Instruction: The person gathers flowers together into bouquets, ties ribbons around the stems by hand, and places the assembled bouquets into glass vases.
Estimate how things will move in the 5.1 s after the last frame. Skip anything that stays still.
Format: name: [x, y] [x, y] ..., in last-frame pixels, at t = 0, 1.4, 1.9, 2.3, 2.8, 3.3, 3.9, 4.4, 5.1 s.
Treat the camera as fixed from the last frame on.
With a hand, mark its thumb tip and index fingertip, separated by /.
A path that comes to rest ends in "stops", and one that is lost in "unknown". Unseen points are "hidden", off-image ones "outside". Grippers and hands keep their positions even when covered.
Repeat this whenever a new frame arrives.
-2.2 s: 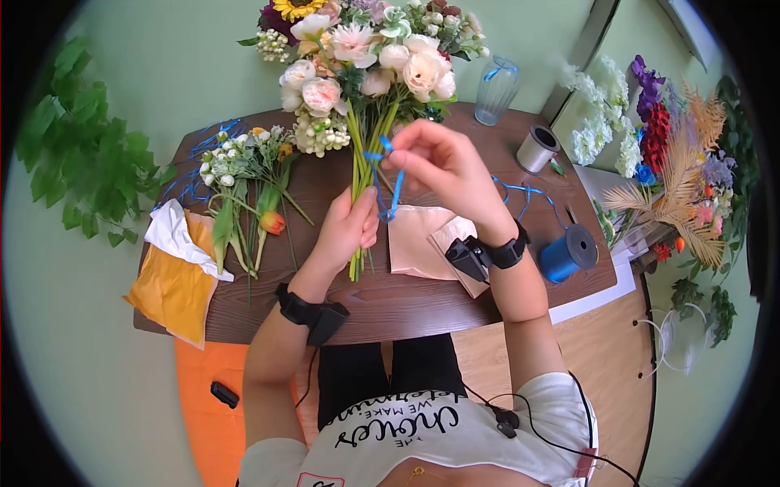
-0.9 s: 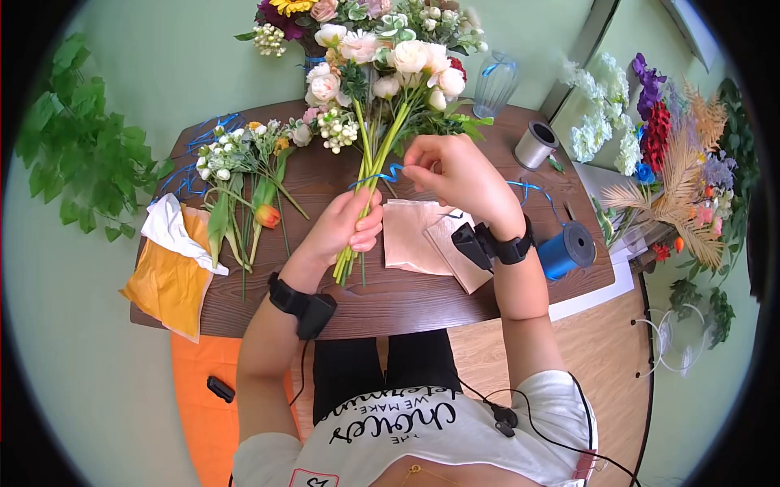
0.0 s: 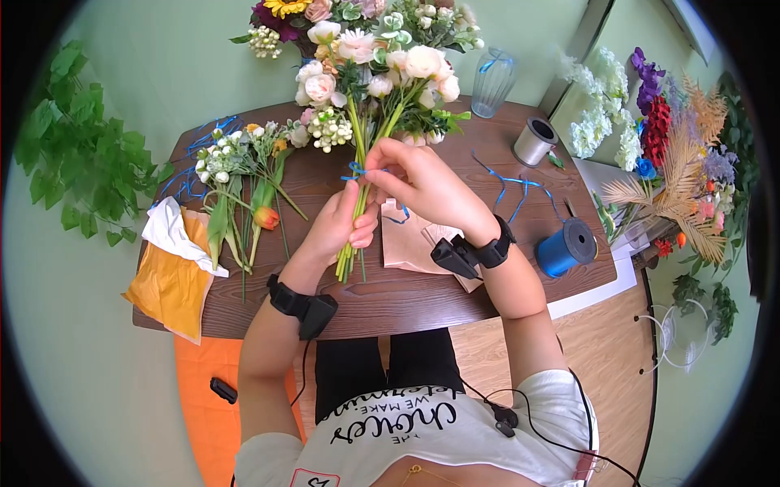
peach and white flower bouquet: [374, 107] [368, 104] [398, 130] [368, 110] [352, 109] [375, 113] [392, 130] [393, 132] [388, 122]
blue ribbon piece: [360, 174] [363, 190] [341, 177] [372, 182] [361, 185] [359, 200] [349, 180] [337, 169] [340, 176]
left hand: [349, 175]/[375, 206] [354, 178]/[377, 191] [370, 193]/[376, 197] [352, 177]/[372, 195] [331, 169]/[357, 190] [350, 181]/[370, 208] [361, 187]/[366, 201] [362, 192]/[368, 206] [349, 181]/[363, 202]
right hand: [371, 180]/[375, 180] [375, 182]/[366, 185] [358, 189]/[361, 175] [374, 160]/[373, 156] [375, 187]/[381, 182] [363, 192]/[361, 196] [374, 178]/[371, 174] [354, 188]/[351, 182] [359, 173]/[353, 165]

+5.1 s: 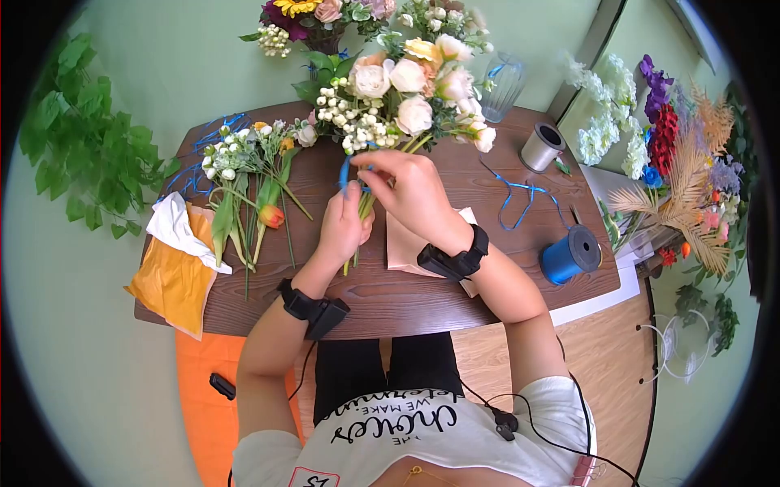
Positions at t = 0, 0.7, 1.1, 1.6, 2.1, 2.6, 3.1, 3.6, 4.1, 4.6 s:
peach and white flower bouquet: [396, 124] [355, 103] [369, 102] [346, 98] [354, 102] [380, 113] [390, 134] [396, 144] [389, 144] [396, 153]
blue ribbon piece: [347, 177] [352, 178] [356, 192] [349, 180] [353, 181] [366, 198] [350, 181] [351, 181] [357, 180] [346, 177]
left hand: [356, 182]/[369, 204] [331, 171]/[357, 190] [346, 176]/[373, 196] [333, 171]/[354, 193] [329, 169]/[356, 188] [353, 180]/[378, 199] [361, 187]/[372, 201] [368, 195]/[374, 207] [367, 190]/[374, 196] [355, 185]/[357, 181]
right hand: [366, 175]/[361, 166] [371, 176]/[368, 174] [368, 182]/[361, 185] [385, 178]/[378, 178] [392, 186]/[393, 187] [373, 191]/[369, 190] [373, 192]/[372, 184] [362, 188]/[367, 176] [362, 179]/[364, 179] [359, 183]/[356, 179]

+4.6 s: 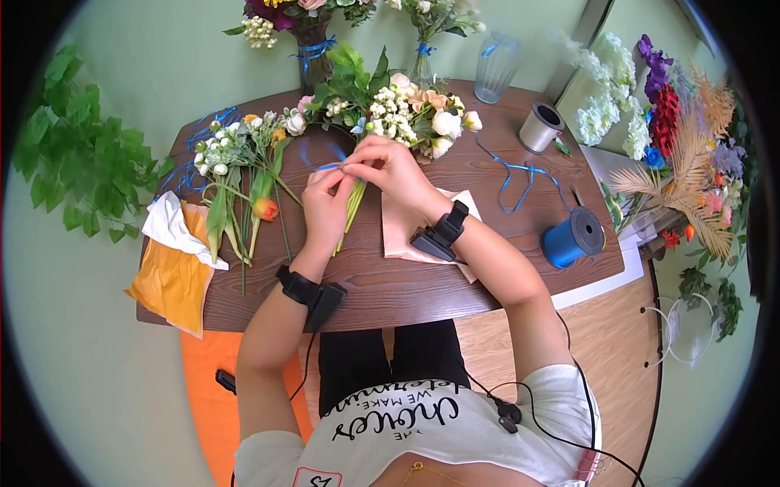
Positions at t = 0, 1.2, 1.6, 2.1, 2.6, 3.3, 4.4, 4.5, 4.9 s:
blue ribbon piece: [338, 164] [362, 181] [380, 202] [379, 202] [378, 202] [377, 196] [376, 194] [377, 195] [382, 199]
left hand: [348, 172]/[349, 168] [367, 188]/[372, 184] [373, 201]/[378, 194] [371, 194]/[375, 193] [372, 195]/[373, 193] [370, 193]/[375, 184] [355, 178]/[352, 184] stops
right hand: [351, 170]/[348, 167] [384, 196]/[382, 191] [389, 185]/[380, 185] [380, 190]/[370, 192] [381, 195]/[371, 194] [383, 193]/[386, 195] [393, 193]/[404, 200] [395, 197]/[405, 202] [401, 204]/[412, 210]

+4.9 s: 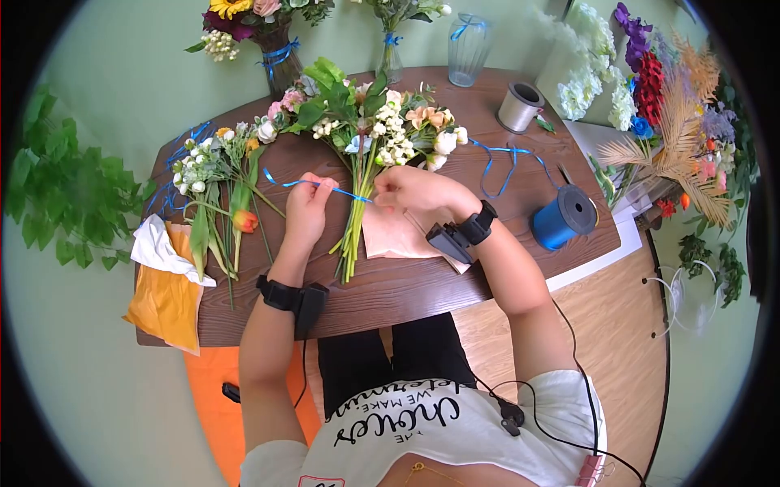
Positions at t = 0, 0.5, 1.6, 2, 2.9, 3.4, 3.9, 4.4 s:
left hand: [329, 180]/[329, 186] [346, 188]/[349, 190] [351, 195]/[351, 187] [347, 191]/[348, 187] stops
right hand: [379, 201]/[391, 206] [365, 191]/[380, 198] [372, 211]/[374, 210] [367, 198]/[368, 197] [359, 191]/[350, 193] [359, 191]/[354, 194] [362, 194]/[360, 192] [365, 193]/[366, 188]

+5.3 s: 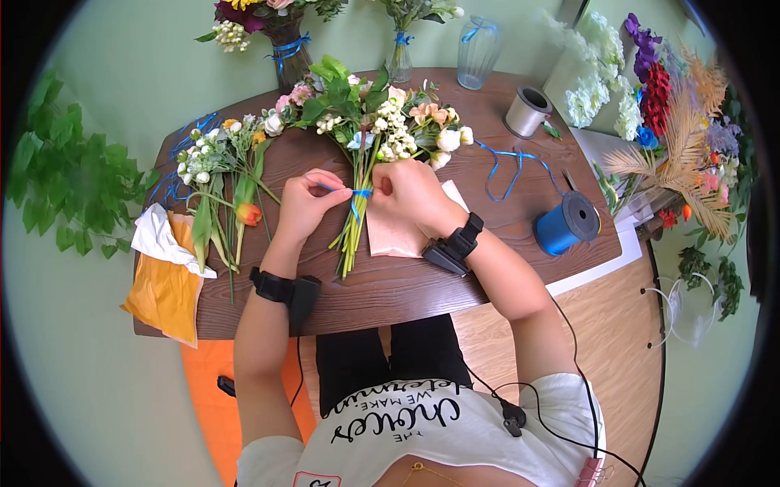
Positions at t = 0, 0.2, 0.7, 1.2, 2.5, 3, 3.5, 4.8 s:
peach and white flower bouquet: [369, 135] [369, 135] [368, 131] [352, 134] [353, 184] [365, 190] [363, 201] [379, 194]
left hand: [348, 195]/[344, 192] [345, 195]/[340, 194] [368, 208]/[353, 201] [353, 197]/[349, 180] unknown

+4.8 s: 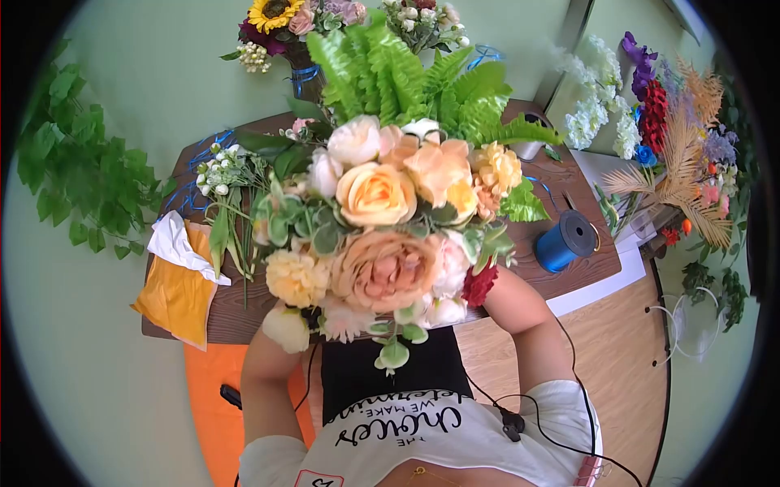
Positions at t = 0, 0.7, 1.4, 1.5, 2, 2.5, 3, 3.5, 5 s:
peach and white flower bouquet: [388, 213] [389, 201] [447, 122] [449, 123] [434, 121] [431, 117] [477, 44] [514, 55] [499, 21]
blue ribbon piece: hidden hidden [385, 174] [392, 169] [382, 184] [381, 188] [439, 107] [474, 92] hidden
right hand: [396, 222]/[393, 216] [405, 221]/[402, 215] [407, 158]/[393, 159] [417, 150]/[398, 153] [395, 169]/[392, 170] [376, 201]/[374, 190] [429, 114]/[439, 114] [464, 99]/[475, 98] [479, 40]/[491, 42]

